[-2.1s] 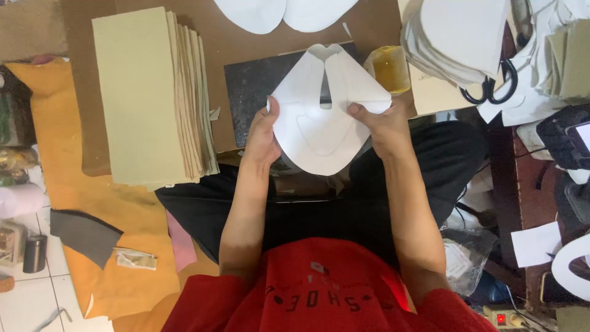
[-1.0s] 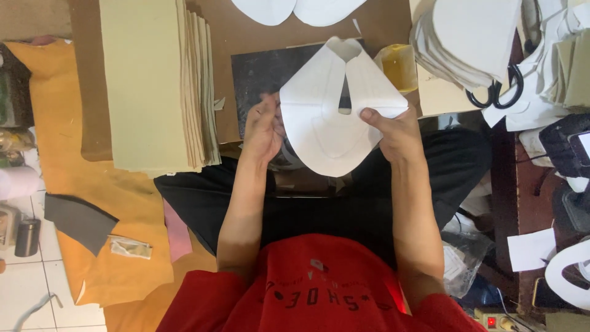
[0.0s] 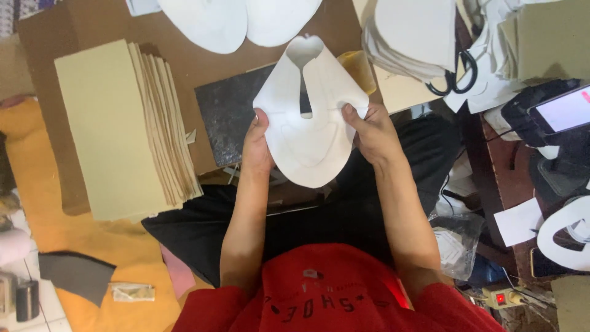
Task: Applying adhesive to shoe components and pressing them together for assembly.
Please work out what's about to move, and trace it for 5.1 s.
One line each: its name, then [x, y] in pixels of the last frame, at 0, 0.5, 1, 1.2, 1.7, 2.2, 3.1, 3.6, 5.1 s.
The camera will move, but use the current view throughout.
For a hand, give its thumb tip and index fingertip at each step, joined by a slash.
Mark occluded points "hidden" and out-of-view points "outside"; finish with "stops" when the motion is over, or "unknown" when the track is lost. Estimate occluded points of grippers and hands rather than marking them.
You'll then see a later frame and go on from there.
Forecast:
white shoe upper: [308, 115] [348, 117] [376, 33] outside outside outside outside stops
half-round white and tan toe stiffener: [417, 28] [417, 28] [417, 28] [417, 28] [417, 28] [417, 28] [417, 28] [417, 28] [422, 2]
left hand: [257, 109]/[276, 106] [307, 81]/[319, 86] outside outside outside outside outside [209, 23]/[189, 30] outside
right hand: [346, 106]/[341, 103] [449, 92]/[406, 89] [432, 97]/[442, 75] [437, 78]/[451, 59] outside outside outside [324, 29]/[327, 15] [339, 70]/[355, 45]

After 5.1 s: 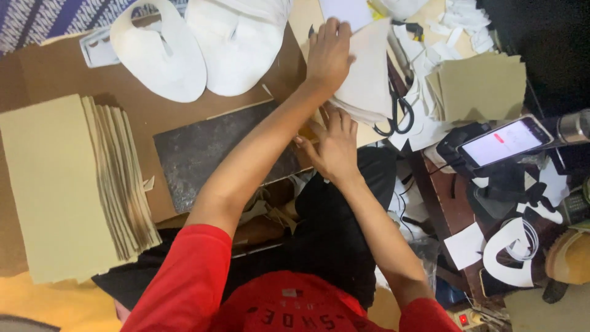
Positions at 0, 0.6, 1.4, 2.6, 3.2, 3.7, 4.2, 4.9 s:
half-round white and tan toe stiffener: [362, 69] [216, 149] [211, 154] [213, 155] [217, 155] [216, 155] [218, 152] [213, 141]
left hand: [349, 54]/[347, 31] [204, 142]/[191, 120] [222, 149]/[213, 124] [222, 149]/[216, 127] [224, 150]/[217, 127] [224, 150]/[216, 127] [225, 144]/[208, 122] [211, 111]/[202, 110]
right hand: [297, 138]/[310, 114] [291, 154]/[302, 146] [244, 122]/[219, 112] [260, 191]/[236, 180] [289, 131]/[304, 118] [293, 153]/[304, 135] [253, 167]/[231, 160] [265, 174]/[238, 166]

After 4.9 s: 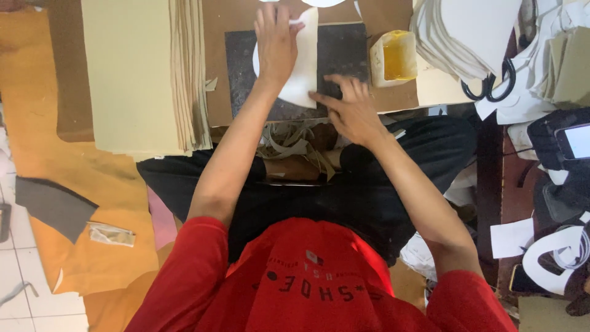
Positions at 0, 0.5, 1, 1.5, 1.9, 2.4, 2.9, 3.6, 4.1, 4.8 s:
half-round white and tan toe stiffener: [290, 59] [291, 58] [291, 57] [295, 54] [290, 90] [290, 88] [290, 89] [288, 87] [276, 67] [325, 65]
left hand: [299, 23]/[291, 18] [298, 43]/[286, 17] [297, 42]/[282, 16] [286, 17]/[279, 10] [290, 57]/[289, 39] [295, 59]/[294, 42] [294, 59]/[297, 44] [289, 52]/[286, 45] [291, 49]/[300, 39] outside
right hand: [335, 109]/[311, 92] [330, 122]/[313, 109] [329, 111]/[311, 87] [344, 119]/[328, 97] [331, 119]/[309, 98] [323, 107]/[308, 78] [321, 74]/[312, 38] [336, 103]/[316, 89] [314, 64]/[337, 5] [347, 71]/[393, 37]

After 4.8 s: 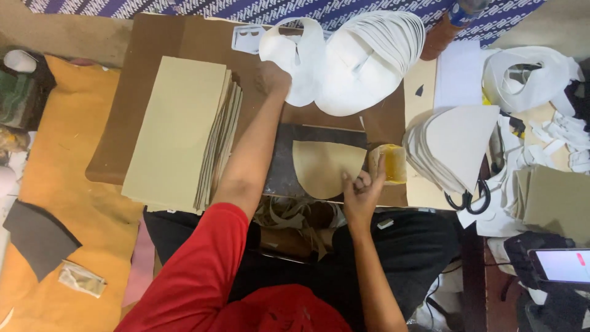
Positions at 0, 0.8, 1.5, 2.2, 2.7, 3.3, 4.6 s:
white shoe upper: [293, 59] [308, 160] [298, 143] stops
half-round white and tan toe stiffener: [327, 167] [351, 235] [302, 194] [298, 174] stops
left hand: [281, 94]/[273, 74] [293, 172]/[280, 163] [284, 187]/[279, 183] [274, 165]/[266, 176] [275, 164]/[266, 175] [277, 166]/[257, 156] [318, 188]/[323, 161]
right hand: [345, 175]/[385, 157] [372, 241]/[422, 233] [328, 198]/[359, 180] [324, 168]/[351, 150] [322, 168]/[346, 151] [321, 166]/[347, 151] [325, 170]/[337, 155]

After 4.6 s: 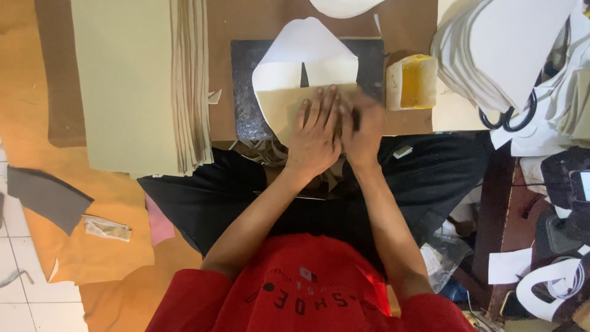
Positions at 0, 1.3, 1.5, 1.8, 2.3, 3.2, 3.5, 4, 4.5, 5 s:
left hand: [336, 130]/[341, 95] [310, 118]/[294, 87] [304, 122]/[289, 85] [304, 120]/[290, 82] [304, 114]/[287, 83] [325, 115]/[321, 85] [289, 113]/[271, 84] [308, 112]/[298, 85] [297, 136]/[274, 78] [282, 126]/[299, 101]
right hand: [345, 107]/[360, 85] [271, 148]/[279, 93] [276, 145]/[290, 87] [283, 141]/[303, 86] [297, 144]/[319, 84] [308, 133]/[328, 81] [312, 129]/[340, 81] [305, 128]/[330, 77] [320, 123]/[344, 76] [331, 142]/[333, 88]

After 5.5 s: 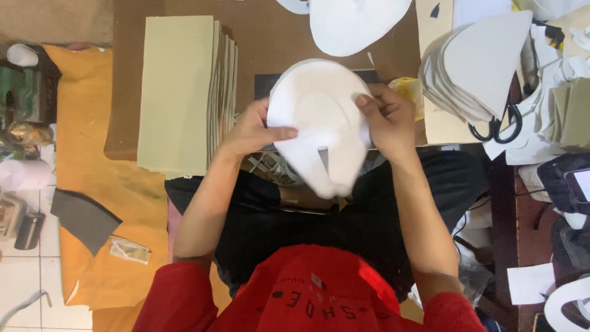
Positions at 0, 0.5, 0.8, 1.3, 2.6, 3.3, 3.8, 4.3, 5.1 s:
white shoe upper: [320, 124] [333, 132] [339, 136] [346, 132] [336, 145] [334, 135] [347, 134] [379, 112] [355, 107]
left hand: [300, 138]/[296, 114] [308, 142]/[315, 123] [306, 140]/[316, 127] [323, 149]/[324, 122] [303, 134]/[316, 129] [280, 128]/[299, 145] [293, 135]/[303, 143] [337, 120]/[342, 115] [315, 87]/[328, 92]
right hand: [361, 99]/[359, 91] [365, 141]/[361, 131] [363, 151]/[361, 128] [361, 164]/[365, 119] [381, 150]/[369, 155] [378, 126]/[362, 127] [402, 131]/[384, 135] [427, 120]/[412, 119] [396, 98]/[383, 97]

